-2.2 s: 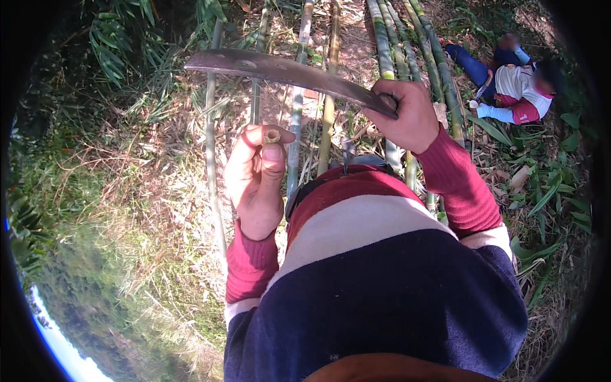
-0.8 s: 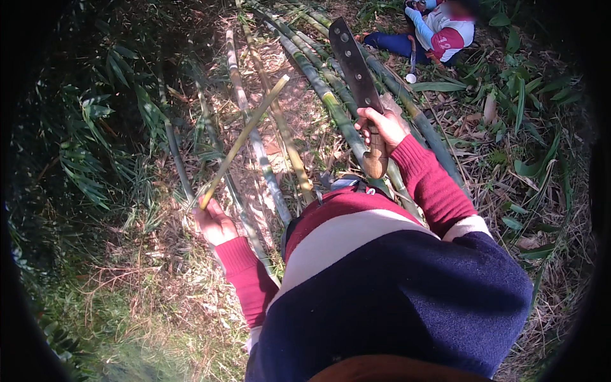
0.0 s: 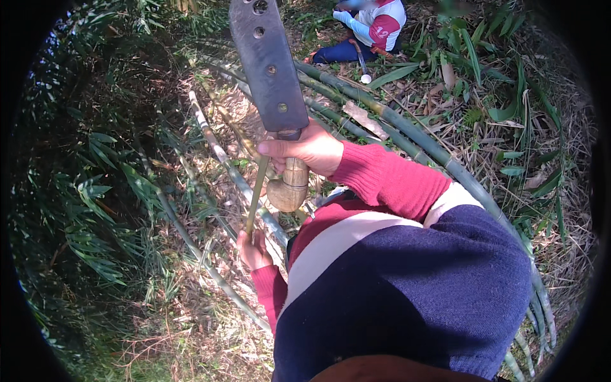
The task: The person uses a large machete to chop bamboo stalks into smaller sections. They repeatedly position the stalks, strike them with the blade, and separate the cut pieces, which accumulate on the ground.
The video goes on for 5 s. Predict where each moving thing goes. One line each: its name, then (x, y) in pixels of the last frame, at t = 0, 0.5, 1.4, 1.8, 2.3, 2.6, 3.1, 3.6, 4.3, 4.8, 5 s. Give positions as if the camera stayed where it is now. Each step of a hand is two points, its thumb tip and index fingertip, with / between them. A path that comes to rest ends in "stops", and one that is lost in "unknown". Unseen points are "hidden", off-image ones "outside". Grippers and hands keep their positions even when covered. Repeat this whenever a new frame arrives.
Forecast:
large machete with holes in the blade: (274, 86) (246, 115) (247, 242) (242, 238) (238, 237) (245, 245) (233, 222) (251, 256) (289, 107) (260, 251) (258, 250)
short thin bamboo stick: (258, 186) (265, 180) hidden hidden hidden hidden hidden hidden (234, 237) (256, 210) (254, 209)
left hand: (245, 233)/(244, 230) (268, 185)/(267, 170) (269, 221)/(250, 202) (264, 224)/(257, 208) (265, 222)/(257, 208) (260, 218)/(250, 210) (235, 227)/(241, 218) (264, 233)/(249, 218) (234, 241)/(251, 238) (256, 225)/(253, 209) (263, 229)/(257, 211)
right hand: (261, 150)/(269, 145) (264, 170)/(279, 175) (275, 215)/(278, 185) (268, 212)/(276, 180) (268, 204)/(273, 181) (269, 201)/(271, 178) (286, 193)/(287, 178) (281, 228)/(283, 197) (321, 121)/(336, 117) (290, 228)/(296, 196) (286, 228)/(292, 198)

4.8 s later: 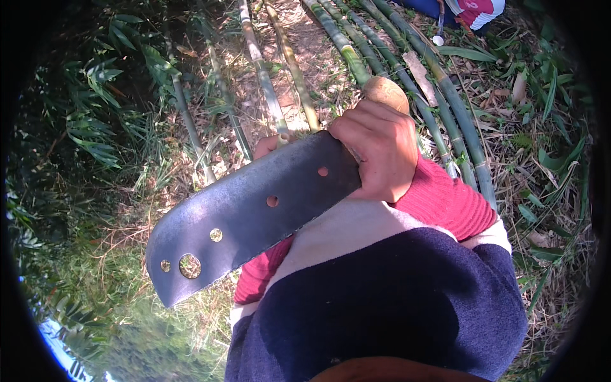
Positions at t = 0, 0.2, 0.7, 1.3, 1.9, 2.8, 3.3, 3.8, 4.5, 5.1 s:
large machete with holes in the blade: (274, 196) (272, 194) (348, 49) (283, 195) (340, 56) (282, 175) (276, 143) (281, 198) (269, 103) (268, 197)
short thin bamboo stick: (284, 138) (284, 139) (266, 151) (298, 134) (276, 152) hidden hidden (291, 143) (272, 148) (280, 144)
left hand: (280, 159)/(280, 135) (288, 169)/(286, 141) (267, 153)/(274, 137) (326, 168)/(292, 131) (280, 157)/(291, 145) (300, 161)/(291, 144) (288, 160)/(294, 156) (319, 167)/(282, 140) (271, 153)/(273, 136) (286, 155)/(284, 136)
right hand: (323, 181)/(344, 142) (317, 178)/(339, 142) (390, 75)/(407, 74) (332, 177)/(347, 139) (380, 92)/(391, 92) (323, 156)/(338, 132) (356, 139)/(366, 121) (331, 177)/(340, 139) (350, 118)/(363, 104) (319, 178)/(336, 142)

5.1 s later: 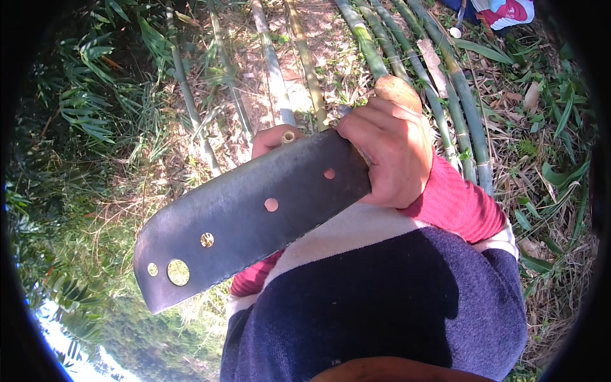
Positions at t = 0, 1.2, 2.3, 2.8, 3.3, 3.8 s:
large machete with holes in the blade: (273, 199) (290, 190) (436, 42) (436, 100) (424, 117) (412, 99)
short thin bamboo stick: (288, 138) (297, 134) (259, 159) (221, 89) (253, 121) (263, 56)
left hand: (295, 152)/(293, 127) (318, 146)/(302, 122) (229, 152)/(254, 144) (119, 183)/(133, 186) (162, 88)/(172, 78) (270, 76)/(286, 74)
right hand: (330, 182)/(352, 143) (347, 182)/(358, 131) (443, 76)/(450, 91) (432, 124)/(435, 137) (431, 134)/(444, 139) (419, 127)/(425, 134)

